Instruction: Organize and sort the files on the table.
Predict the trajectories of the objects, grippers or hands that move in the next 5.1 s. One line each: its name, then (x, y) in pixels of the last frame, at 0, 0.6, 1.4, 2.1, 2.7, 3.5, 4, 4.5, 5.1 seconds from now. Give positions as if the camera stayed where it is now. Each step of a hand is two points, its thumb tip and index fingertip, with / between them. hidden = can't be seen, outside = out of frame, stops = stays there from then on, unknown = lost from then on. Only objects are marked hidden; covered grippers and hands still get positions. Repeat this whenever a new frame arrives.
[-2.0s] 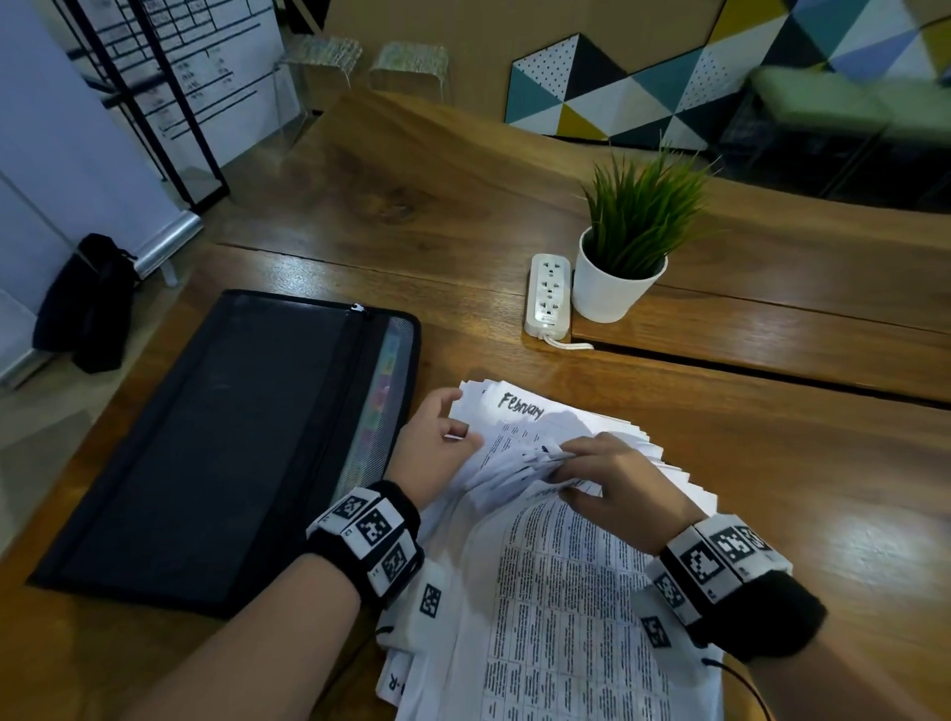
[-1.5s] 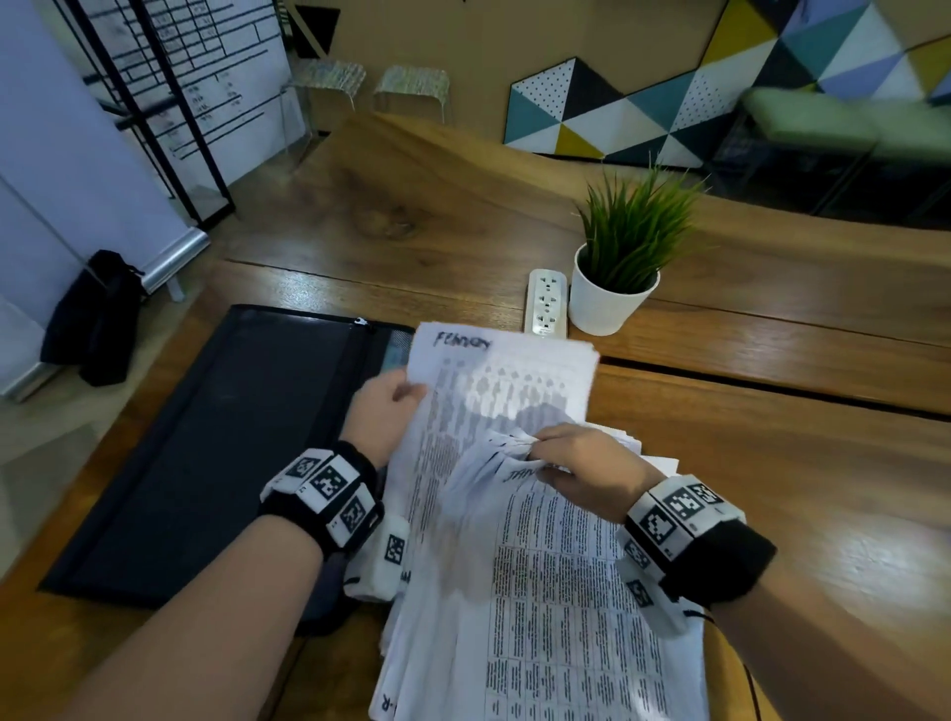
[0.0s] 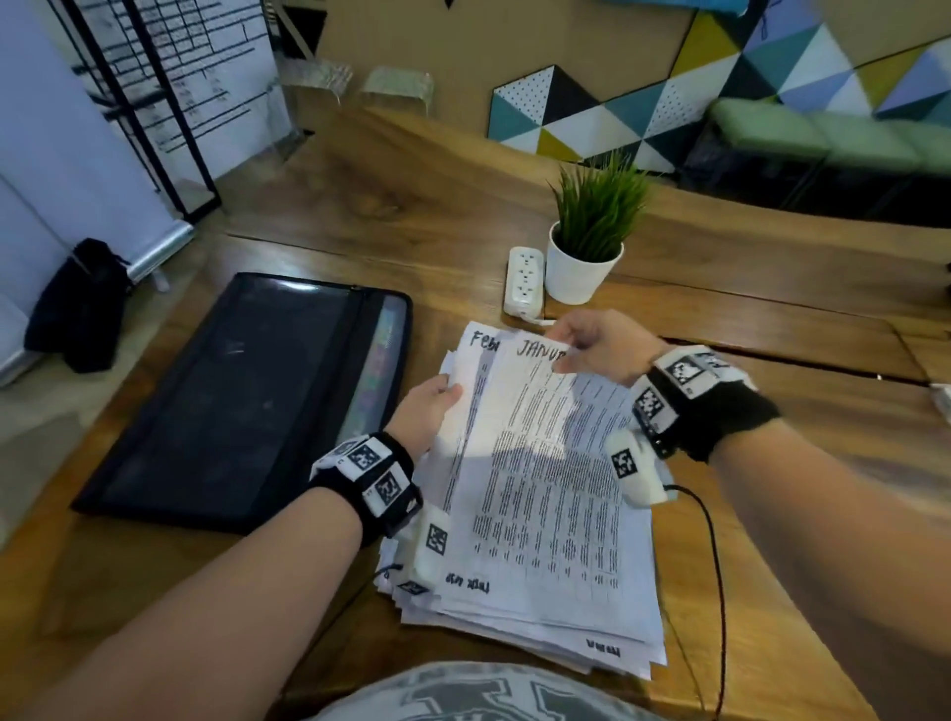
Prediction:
stack of month-labelled papers: (520, 624) (523, 513) (517, 496) (519, 496) (522, 497) stops
bunch of sheets headed JANUARY: (553, 483) (544, 514) (532, 539) (533, 547) stops
printed sheet headed MARCH: hidden hidden hidden hidden (506, 402) (513, 412) (528, 416) (525, 404) (508, 385)
left hand: (458, 386)/(474, 394) (487, 401)/(492, 414) (435, 400)/(435, 389) (461, 390)/(466, 394) (453, 392)/(462, 379) (480, 415)/(474, 392) (498, 425)/(499, 418) (462, 398)/(469, 398) (484, 425)/(490, 430)
right hand: (551, 367)/(544, 352) (544, 406)/(531, 393) (522, 433)/(515, 417) (528, 439)/(517, 432) (539, 445)/(521, 439) (555, 455)/(530, 449) (571, 459)/(553, 451) (563, 445)/(545, 436) (553, 451)/(538, 445)

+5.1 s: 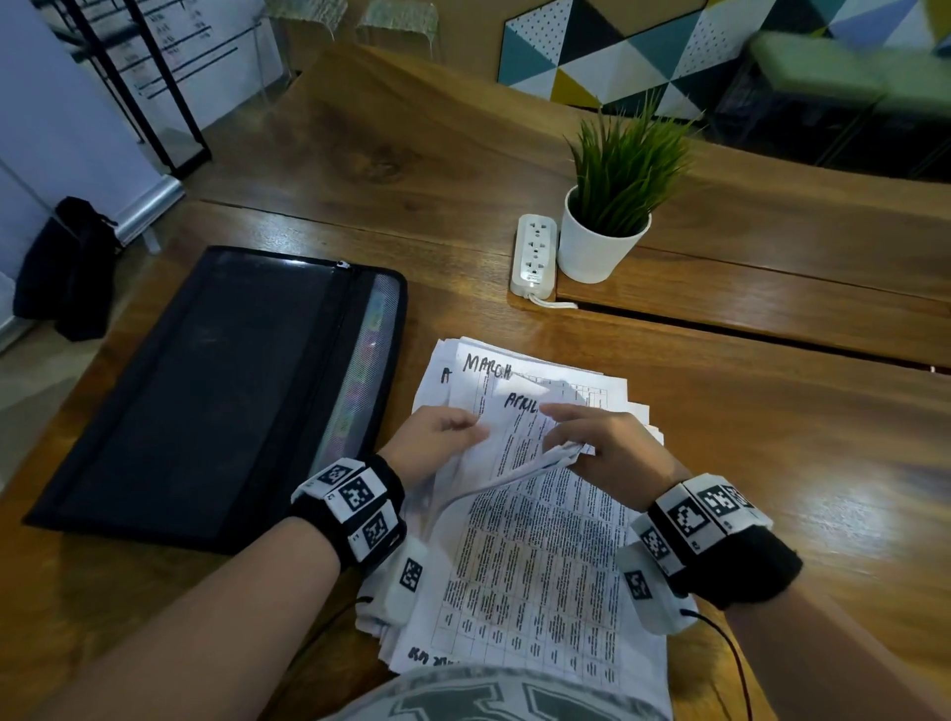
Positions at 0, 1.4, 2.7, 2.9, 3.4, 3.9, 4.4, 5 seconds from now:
stack of month-labelled papers: (528, 520) (512, 530) (438, 518) (438, 518) (438, 518) (528, 498) stops
bunch of sheets headed JANUARY: (538, 572) (533, 567) (603, 526) (574, 531) (542, 513) (533, 556) stops
printed sheet headed MARCH: (513, 384) (399, 297) (481, 421) (474, 416) hidden hidden hidden hidden
left hand: (485, 429)/(492, 434) (326, 256)/(339, 209) (478, 409)/(488, 423) (468, 379)/(477, 386) (486, 450)/(488, 408) (449, 407)/(452, 391) (469, 437)/(474, 441) (467, 426)/(481, 422)
right hand: (562, 462)/(545, 455) (553, 431)/(542, 425) (623, 389)/(595, 374) (557, 401)/(546, 391) (541, 400)/(532, 354) (565, 460)/(543, 451) (538, 451)/(525, 448) (554, 458)/(537, 454)

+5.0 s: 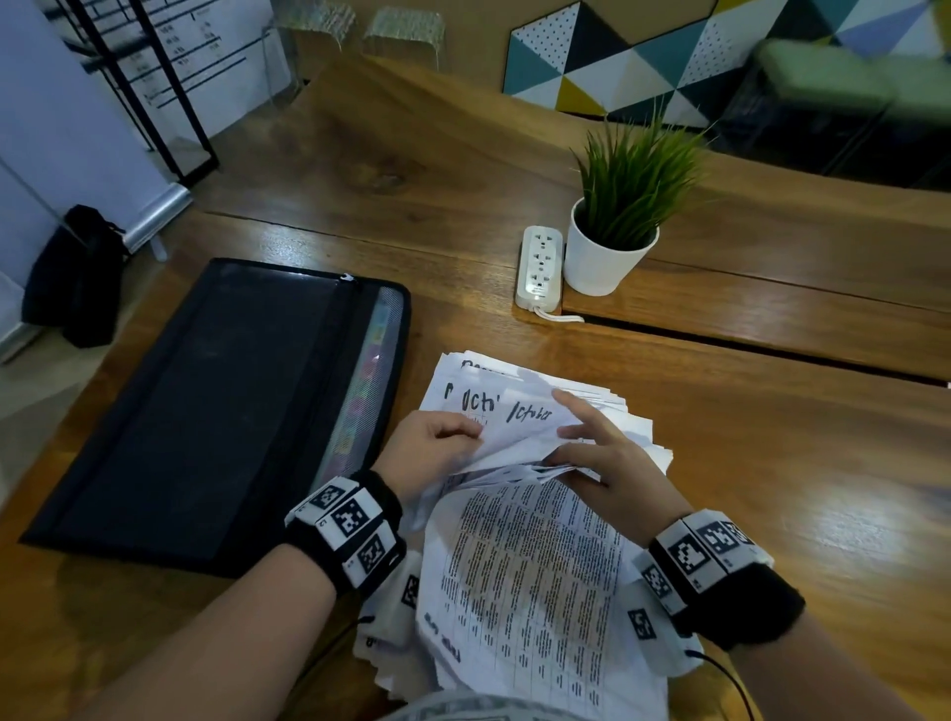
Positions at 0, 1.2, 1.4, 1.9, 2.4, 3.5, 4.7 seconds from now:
left hand: (471, 444)/(484, 440) (487, 440)/(483, 422) (459, 422)/(470, 430) (472, 431)/(466, 428) (471, 423)/(487, 455) (449, 418)/(456, 410) (486, 443)/(474, 447)

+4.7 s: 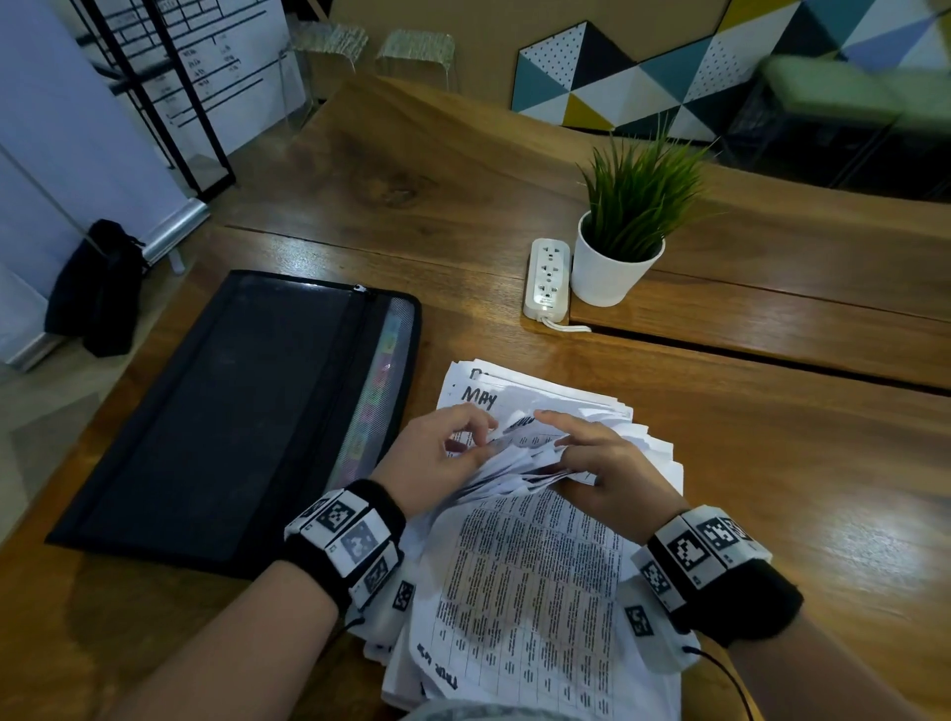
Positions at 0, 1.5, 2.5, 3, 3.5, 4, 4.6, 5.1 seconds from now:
left hand: (494, 449)/(483, 453) (477, 441)/(499, 454) (466, 409)/(466, 392) (495, 456)/(496, 452) (481, 411)/(480, 404) (495, 439)/(489, 415) (479, 426)/(477, 448) (474, 421)/(463, 424)
right hand: (550, 482)/(535, 479) (552, 482)/(550, 486) (551, 478)/(537, 477) (550, 480)/(532, 478) (560, 481)/(543, 479) (564, 483)/(541, 477) (571, 490)/(544, 483) (570, 490)/(555, 490)

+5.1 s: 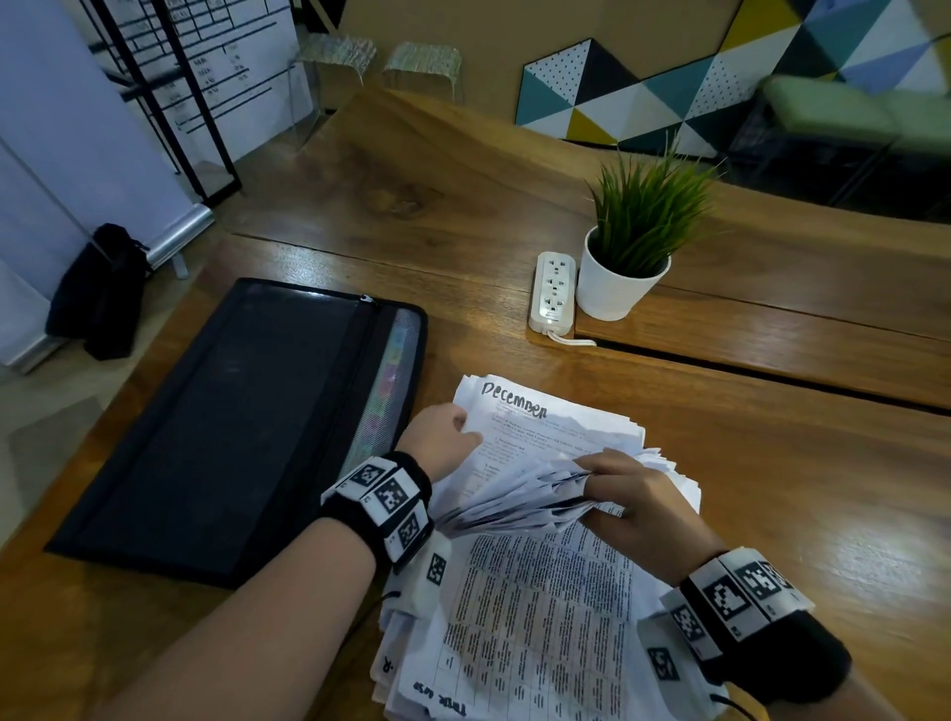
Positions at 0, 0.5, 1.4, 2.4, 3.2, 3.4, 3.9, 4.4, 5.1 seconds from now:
stack of month-labelled papers: (538, 550) (538, 548) (543, 554) (524, 631) outside stops
bunch of sheets headed JANUARY: (538, 621) (537, 615) (543, 612) (536, 624) (557, 565) (552, 557) (549, 573) (553, 568) (541, 602)
printed sheet headed March: hidden hidden (555, 414) (303, 302) (487, 403) (487, 390) (540, 399) (536, 387) (528, 382)
left hand: (479, 433)/(468, 437) (496, 464)/(490, 474) (475, 452)/(455, 473) (199, 254)/(216, 272) (497, 451)/(494, 465) (490, 474)/(490, 490) (498, 498)/(493, 480) (484, 468)/(490, 470) (462, 445)/(479, 454)
right hand: (576, 507)/(560, 506) (570, 501)/(554, 493) (574, 492)/(566, 488) (581, 493)/(558, 476) (573, 446)/(552, 416) (558, 426)/(549, 405) (611, 482)/(616, 446) (629, 468)/(618, 446) (605, 506)/(601, 506)

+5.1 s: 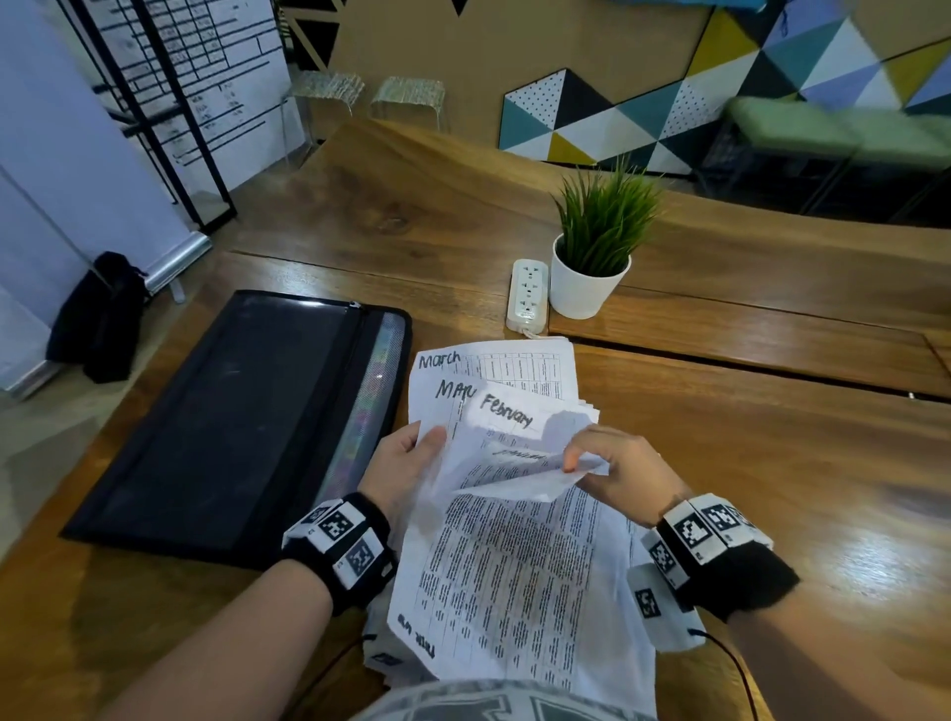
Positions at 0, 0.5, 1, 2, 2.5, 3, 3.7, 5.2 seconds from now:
stack of month-labelled papers: (394, 647) (394, 647) (394, 647) (510, 516) (519, 520) (517, 516) (505, 514) (511, 529)
bunch of sheets headed JANUARY: (517, 565) (519, 558) (526, 529) (533, 575) (541, 582) (547, 585) (532, 582) (527, 611)
printed sheet headed March: (498, 366) (503, 364) (520, 372) hidden hidden hidden hidden hidden
left hand: (443, 427)/(458, 435) (451, 435)/(467, 434) (460, 429)/(469, 429) (460, 403)/(478, 430) (479, 431)/(474, 431) (496, 452)/(496, 429) (465, 413)/(472, 461) (489, 445)/(472, 433)
right hand: (573, 478)/(568, 475) (553, 463)/(543, 422) (578, 423)/(570, 399) (558, 468)/(555, 474) (567, 478)/(553, 469) (586, 480)/(569, 468) (552, 475)/(536, 466) (552, 519)/(538, 506)

